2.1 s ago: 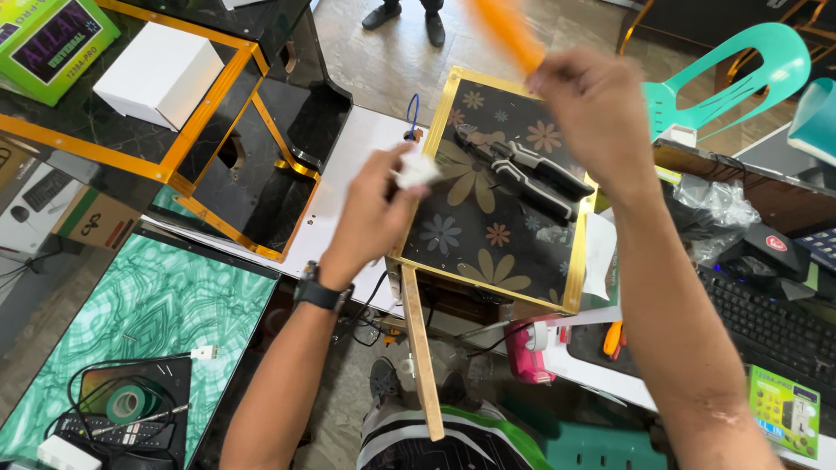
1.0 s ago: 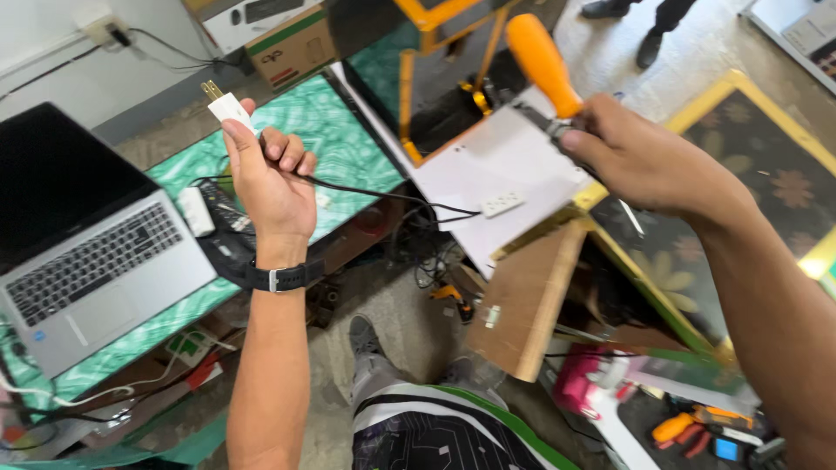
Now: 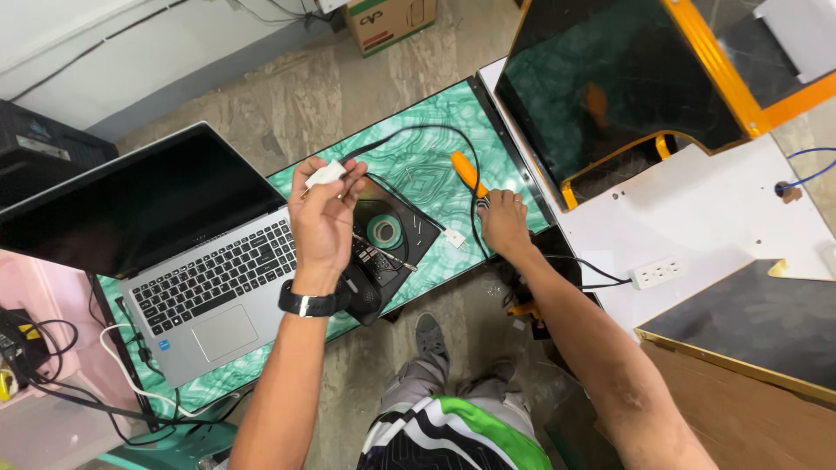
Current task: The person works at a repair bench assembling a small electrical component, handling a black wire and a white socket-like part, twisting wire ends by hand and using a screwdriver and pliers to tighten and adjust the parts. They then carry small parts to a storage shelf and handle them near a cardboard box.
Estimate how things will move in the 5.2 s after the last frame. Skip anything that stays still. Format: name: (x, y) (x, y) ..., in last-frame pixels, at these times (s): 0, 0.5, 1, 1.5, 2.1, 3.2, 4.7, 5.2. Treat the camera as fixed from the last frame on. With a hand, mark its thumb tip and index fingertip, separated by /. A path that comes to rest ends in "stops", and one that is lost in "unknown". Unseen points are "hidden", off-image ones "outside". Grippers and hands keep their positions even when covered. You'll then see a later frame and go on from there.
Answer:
black and grey pliers: (482, 205) (498, 215) (498, 215) (498, 215) (498, 215) (498, 215) hidden hidden
white plug with black cord: (325, 176) (393, 210) (513, 272) (445, 179) (386, 232) (400, 267) hidden hidden
white socket block: (657, 273) (657, 273) (658, 273) (595, 182) (491, 195) (460, 249) hidden hidden
left hand: (336, 182)/(326, 162) (417, 215)/(397, 194) (522, 254)/(525, 256) (436, 170)/(437, 168) (403, 215)/(385, 196) (343, 351)/(349, 338) outside outside
right hand: (472, 202)/(485, 182) (589, 206)/(587, 199) (623, 266)/(644, 258) (590, 215)/(594, 148) (479, 173)/(517, 177) (394, 322)/(389, 315) outside outside

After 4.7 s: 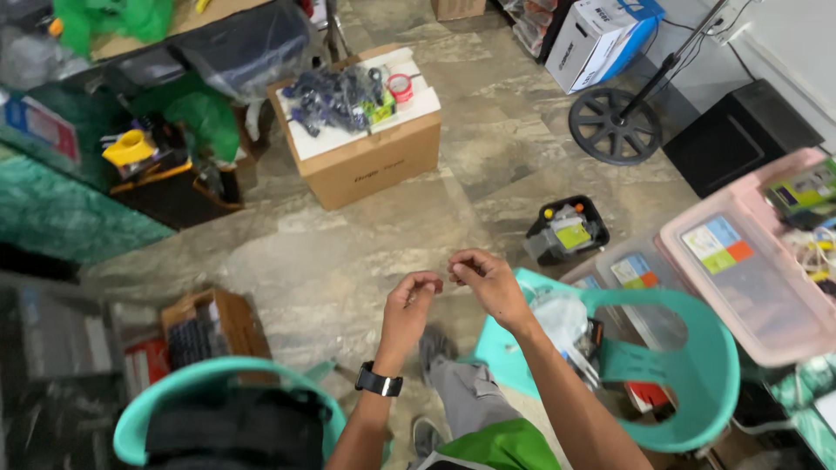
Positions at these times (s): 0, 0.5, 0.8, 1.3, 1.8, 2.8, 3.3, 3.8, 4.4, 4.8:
cardboard box with red fragile tape: (458, 7) (458, 7) (458, 7) (458, 7) (458, 7) outside outside stops
left hand: (433, 279)/(441, 273) (453, 77)/(460, 82) outside/(484, 4) outside outside outside outside outside outside outside
right hand: (455, 264)/(448, 257) (468, 88)/(464, 91) (488, 16)/(485, 18) outside outside outside outside outside outside outside

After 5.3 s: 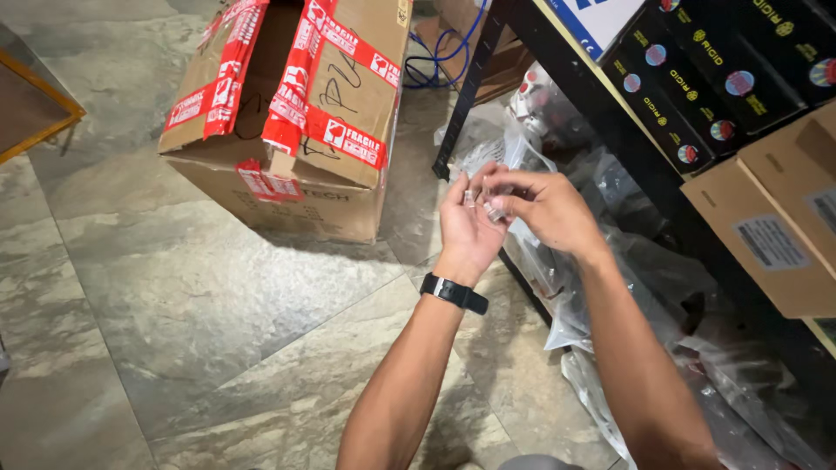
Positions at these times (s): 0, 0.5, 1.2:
right hand: (496, 205)/(487, 185) (497, 203)/(487, 182) (532, 186)/(527, 170)

